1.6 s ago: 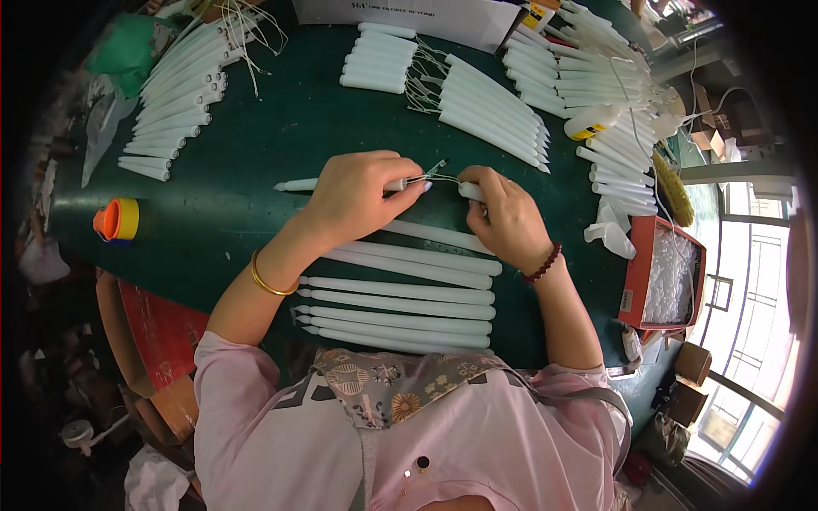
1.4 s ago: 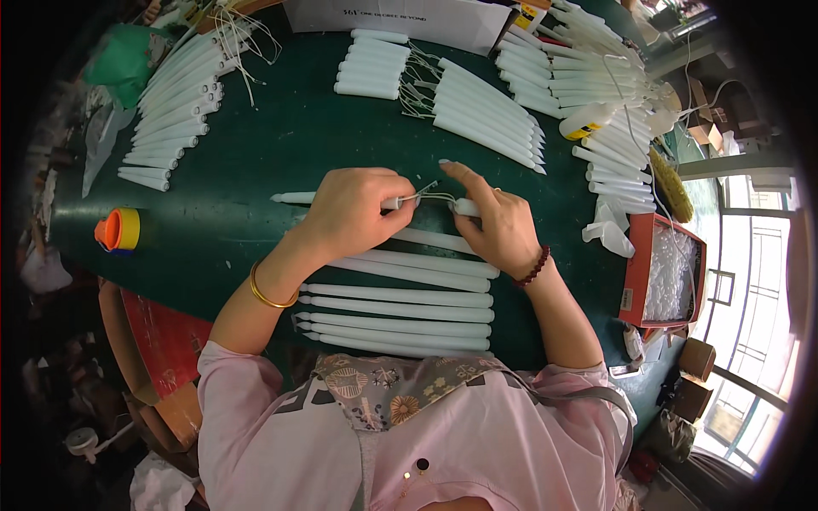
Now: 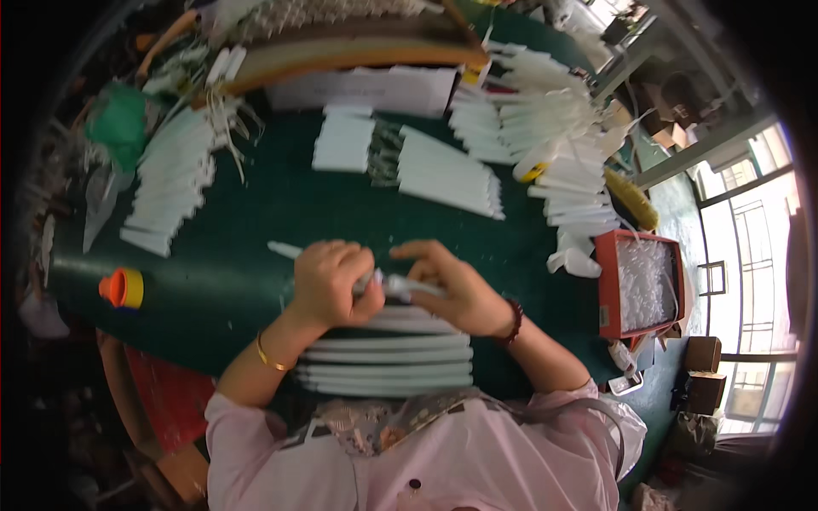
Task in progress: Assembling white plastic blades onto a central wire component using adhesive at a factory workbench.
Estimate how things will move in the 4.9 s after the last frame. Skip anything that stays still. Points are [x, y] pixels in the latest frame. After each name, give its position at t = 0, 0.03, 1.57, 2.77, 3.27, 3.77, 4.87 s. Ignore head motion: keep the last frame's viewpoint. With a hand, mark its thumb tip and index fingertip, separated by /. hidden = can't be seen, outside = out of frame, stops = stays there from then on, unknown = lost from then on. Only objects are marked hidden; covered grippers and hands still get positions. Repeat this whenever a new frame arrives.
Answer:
white tapered candle tube: [320, 261] [317, 265] [359, 258] [321, 259] [302, 263] [303, 318] [292, 261]
short white candle base tube: [417, 289] [418, 287] [449, 266] [421, 264] [406, 256] [418, 314] [369, 226]
left hand: [381, 288]/[360, 281] [382, 283]/[363, 275] [387, 269]/[406, 238] [392, 275]/[396, 250] [368, 277]/[363, 255] [380, 327]/[365, 315] [309, 258]/[301, 253]
right hand: [413, 296]/[396, 253] [416, 295]/[397, 252] [437, 281]/[422, 259] [426, 281]/[421, 252] [409, 272]/[410, 251] [415, 332]/[432, 307] [568, 74]/[563, 68]

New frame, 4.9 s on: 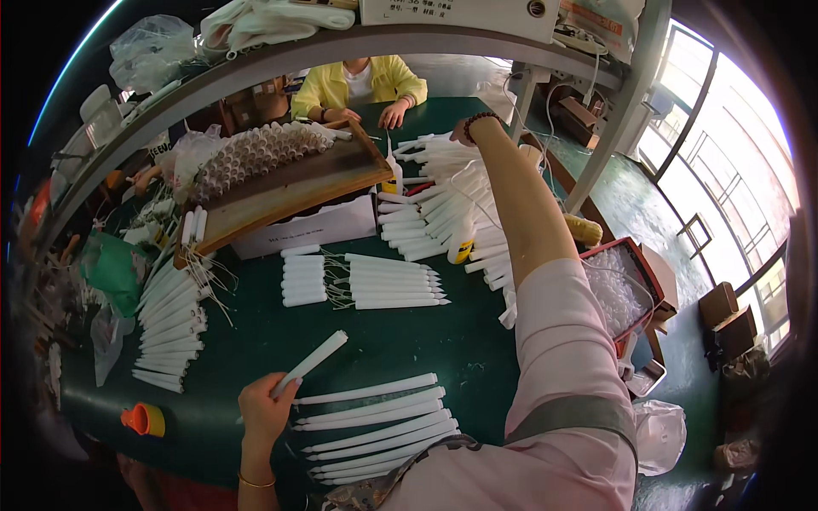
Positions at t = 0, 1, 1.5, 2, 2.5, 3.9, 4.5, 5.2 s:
bunch of assembled white candles: [378, 429] [378, 429] [378, 429] [373, 432] [294, 392] [166, 379] [166, 363] [166, 363]
white glue bottle with yellow label: [461, 243] [461, 243] [461, 243] [461, 243] [461, 243] [461, 243] [443, 290] [447, 267]
left hand: [289, 385]/[282, 383] [149, 383]/[148, 367] [354, 418]/[350, 383] [367, 470]/[377, 414] [275, 408]/[279, 379] [147, 371]/[137, 336] [210, 372]/[215, 353] [312, 314]/[312, 252]
right hand: [452, 148]/[447, 144] [445, 347]/[430, 344] [419, 372]/[400, 370] [427, 430]/[417, 390] [435, 353]/[427, 339] [406, 393]/[398, 390] [468, 306]/[438, 298] [445, 271]/[448, 238]

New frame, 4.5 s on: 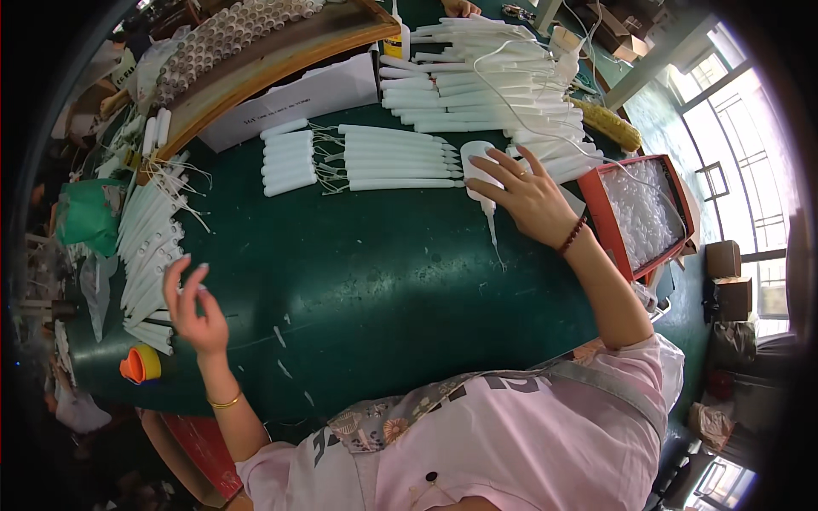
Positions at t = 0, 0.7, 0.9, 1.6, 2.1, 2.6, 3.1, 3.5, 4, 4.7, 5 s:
white glue bottle with yellow label: [481, 171] [490, 144] stops
bunch of white tapered tubes with wires: [399, 158] [399, 158] [399, 158] [393, 157] [375, 247] [386, 243] [385, 236] [321, 296] [328, 308] [304, 337] [302, 337]
bunch of short white tubes with wires: [289, 160] [290, 155] [288, 160] [288, 165] [269, 250] [270, 257] [270, 257] [369, 270] [484, 296] [419, 336] [429, 327]
left hand: [195, 288]/[197, 264] [315, 195]/[315, 120] [306, 198]/[318, 122] [302, 212]/[316, 135] [322, 304]/[310, 211] [392, 276]/[403, 212] [385, 238]/[387, 217] [392, 265]/[377, 233] [286, 285]/[280, 259] [243, 362]/[214, 349] [387, 375]/[363, 317]
right hand: [510, 196]/[475, 181] [487, 148]/[494, 110] [526, 160]/[532, 135] [366, 192]/[359, 131] [362, 263]/[349, 212] [428, 218]/[422, 169] [434, 192]/[428, 162] [383, 323]/[373, 215] [441, 313]/[414, 282] [418, 367]/[379, 298] [438, 384]/[398, 318]

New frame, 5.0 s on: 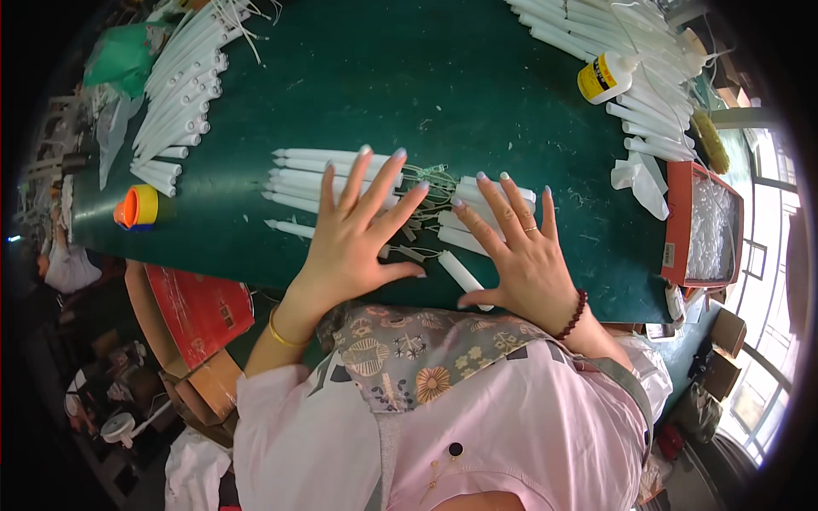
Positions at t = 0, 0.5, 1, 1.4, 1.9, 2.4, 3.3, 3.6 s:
bunch of short white tubes with wires: [483, 227] [489, 193] stops
left hand: [417, 266]/[418, 186] [436, 247]/[433, 155] [439, 257]/[431, 194] [447, 246]/[443, 193] [443, 162]/[468, 120] [465, 156]/[491, 132] [462, 136]/[476, 121] [460, 135]/[473, 122]
right hand: [469, 296]/[458, 202] [496, 236]/[482, 179] [544, 200]/[572, 149] [509, 203]/[553, 149] [566, 140]/[573, 108] [550, 140]/[544, 109] [596, 120]/[609, 97] [600, 69]/[630, 57]

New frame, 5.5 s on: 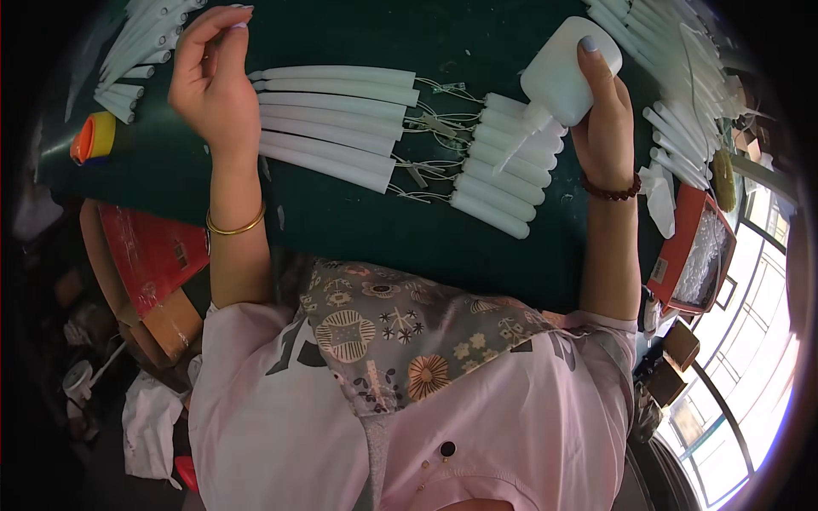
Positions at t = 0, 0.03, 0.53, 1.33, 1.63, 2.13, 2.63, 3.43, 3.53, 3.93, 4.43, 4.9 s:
white glue bottle with yellow label: [567, 74] [567, 74] [530, 52] [532, 29] [552, 0] [564, 61] [547, 63] [540, 63] [540, 63] [548, 56] [543, 49] [556, 41]
left hand: [232, 35]/[229, 19] [233, 35]/[231, 20] [234, 37]/[236, 25] [516, 66]/outside [513, 39]/[490, 8] [212, 33]/[213, 15] [233, 29]/[240, 13] [237, 26]/[244, 14] stops
right hand: [591, 51]/[559, 47] [589, 51]/[558, 47] [533, 15]/[513, 23] [610, 32]/[501, 8] [623, 21]/outside [582, 43]/[544, 49] [573, 52]/[538, 49] [565, 59]/[533, 54] [565, 61]/[531, 56] [575, 49]/[539, 43] [567, 44]/[536, 41] [574, 23]/[542, 22]

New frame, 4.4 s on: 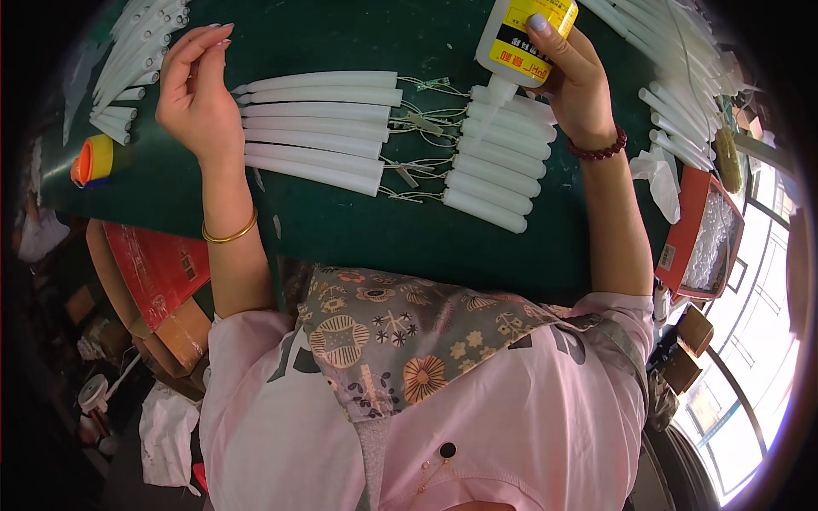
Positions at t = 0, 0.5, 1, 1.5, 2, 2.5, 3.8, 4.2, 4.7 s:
white glue bottle with yellow label: [525, 32] [536, 22] [546, 17] [554, 12] [563, 7] [571, 3] [633, 36] [640, 44] [661, 54]
left hand: [218, 44]/[223, 31] [218, 45]/[222, 32] [216, 44]/[220, 33] [216, 45]/[222, 32] [215, 46]/[221, 33] [216, 45]/[222, 32] [223, 48]/[234, 39] [236, 45]/[245, 39] [255, 68]/[264, 55]
right hand: [549, 24]/[518, 25] [552, 1]/[521, 4] [545, 18]/[525, 8] [561, 2]/outside outside outside [631, 32]/[625, 10] [638, 44]/[628, 20] [592, 109]/[578, 95]

